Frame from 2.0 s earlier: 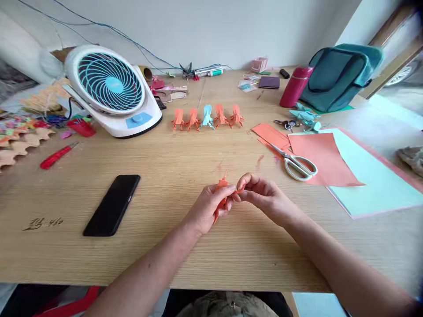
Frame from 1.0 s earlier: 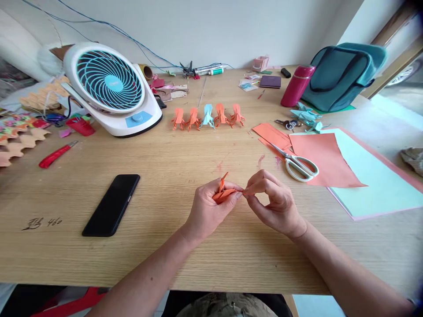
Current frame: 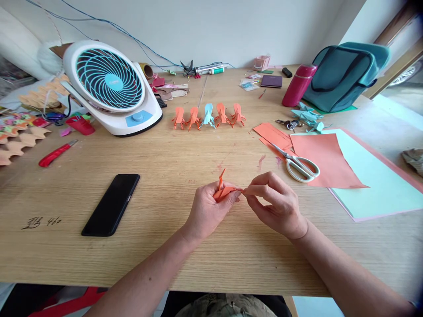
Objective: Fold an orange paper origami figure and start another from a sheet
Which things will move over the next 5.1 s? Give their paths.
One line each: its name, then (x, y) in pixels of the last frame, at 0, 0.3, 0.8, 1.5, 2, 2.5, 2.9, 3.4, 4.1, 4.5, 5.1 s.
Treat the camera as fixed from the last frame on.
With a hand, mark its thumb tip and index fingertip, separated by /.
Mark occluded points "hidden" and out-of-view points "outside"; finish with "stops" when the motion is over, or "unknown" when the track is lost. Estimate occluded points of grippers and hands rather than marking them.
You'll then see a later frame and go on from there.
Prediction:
partly folded orange origami figure: (224, 191) (223, 191) (223, 190) (233, 201) (233, 203) (229, 197) (227, 198) (227, 196) (225, 193) stops
left hand: (242, 190)/(243, 193) (243, 190)/(242, 195) (244, 191)/(242, 195) (238, 196)/(243, 194) (237, 197)/(243, 199) (237, 196)/(245, 196) (238, 198)/(241, 200) (236, 195)/(240, 197) (237, 193)/(238, 196) (233, 191)/(234, 194) (236, 191)/(238, 193)
right hand: (250, 193)/(244, 195) (251, 193)/(243, 195) (252, 194)/(244, 195) (242, 190)/(245, 196) (243, 196)/(246, 200) stops

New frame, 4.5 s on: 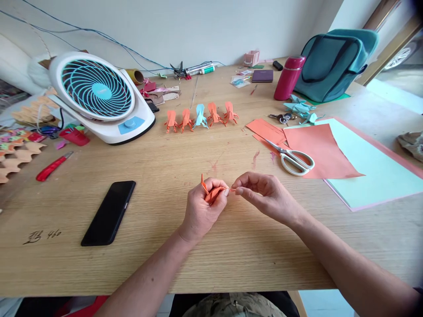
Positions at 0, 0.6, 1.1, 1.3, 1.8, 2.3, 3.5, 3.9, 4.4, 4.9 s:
right hand: (234, 190)/(233, 193) (236, 193)/(240, 199) (236, 190)/(238, 196) (235, 189)/(236, 193) (239, 189)/(238, 193) (241, 191)/(237, 196) (236, 187)/(239, 193) stops

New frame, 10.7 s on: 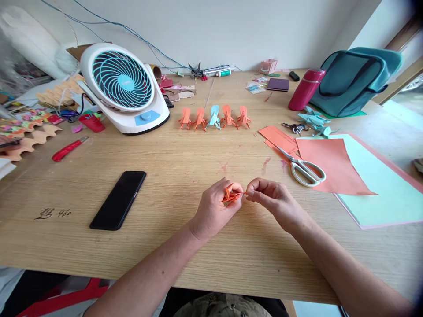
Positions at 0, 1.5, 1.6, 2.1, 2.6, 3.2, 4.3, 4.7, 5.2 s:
left hand: (236, 195)/(241, 197) (244, 191)/(239, 195) (246, 192)/(241, 195) (252, 192)/(242, 193) (249, 193)/(240, 195) (248, 194)/(239, 194) (250, 195)/(238, 195) (249, 194)/(237, 196) (246, 191)/(237, 197)
right hand: (246, 191)/(249, 198) (244, 189)/(244, 192) stops

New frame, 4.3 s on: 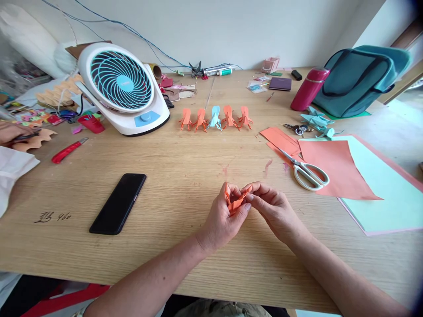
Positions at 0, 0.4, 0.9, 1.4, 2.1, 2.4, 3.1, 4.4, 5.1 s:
partly folded orange origami figure: (235, 203) (236, 203) (234, 202) (231, 202) (229, 200) (230, 201) (235, 203) (234, 203) (246, 200)
left hand: (252, 201)/(240, 201) (251, 200)/(239, 201) (248, 197)/(239, 203) (247, 197)/(242, 199) (241, 198)/(240, 199) (243, 198)/(242, 201) (257, 210)/(245, 207) (257, 209)/(257, 212) (257, 204)/(260, 204)
right hand: (247, 195)/(244, 195) (246, 194)/(244, 195) (247, 193)/(246, 194) (247, 195)/(245, 195) (244, 195)/(245, 198) (247, 192)/(247, 199) (249, 190)/(245, 193) (239, 204)/(231, 200) (252, 190)/(250, 194)

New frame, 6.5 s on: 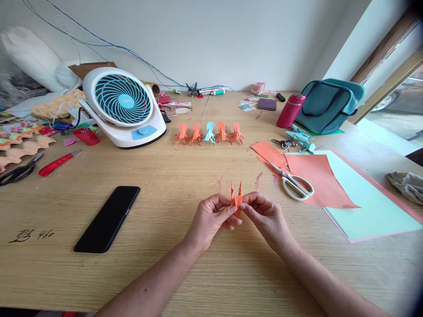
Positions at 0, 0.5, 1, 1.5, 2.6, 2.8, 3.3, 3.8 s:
partly folded orange origami figure: (237, 202) (236, 201) (235, 204) (239, 206) (233, 199) (233, 200) (232, 217) (234, 216)
left hand: (241, 206)/(235, 208) (241, 206)/(243, 204) (244, 206)/(245, 207) (247, 212)/(249, 214) (240, 204)/(243, 204) (239, 203)/(239, 204) (232, 210)/(229, 215) (233, 210)/(226, 218)
right hand: (240, 205)/(241, 206) (240, 204)/(241, 207) (247, 196)/(244, 192) (249, 196)/(248, 201) (240, 200)/(241, 203) (238, 203)/(239, 207) (237, 209)/(243, 220) (238, 209)/(240, 215)

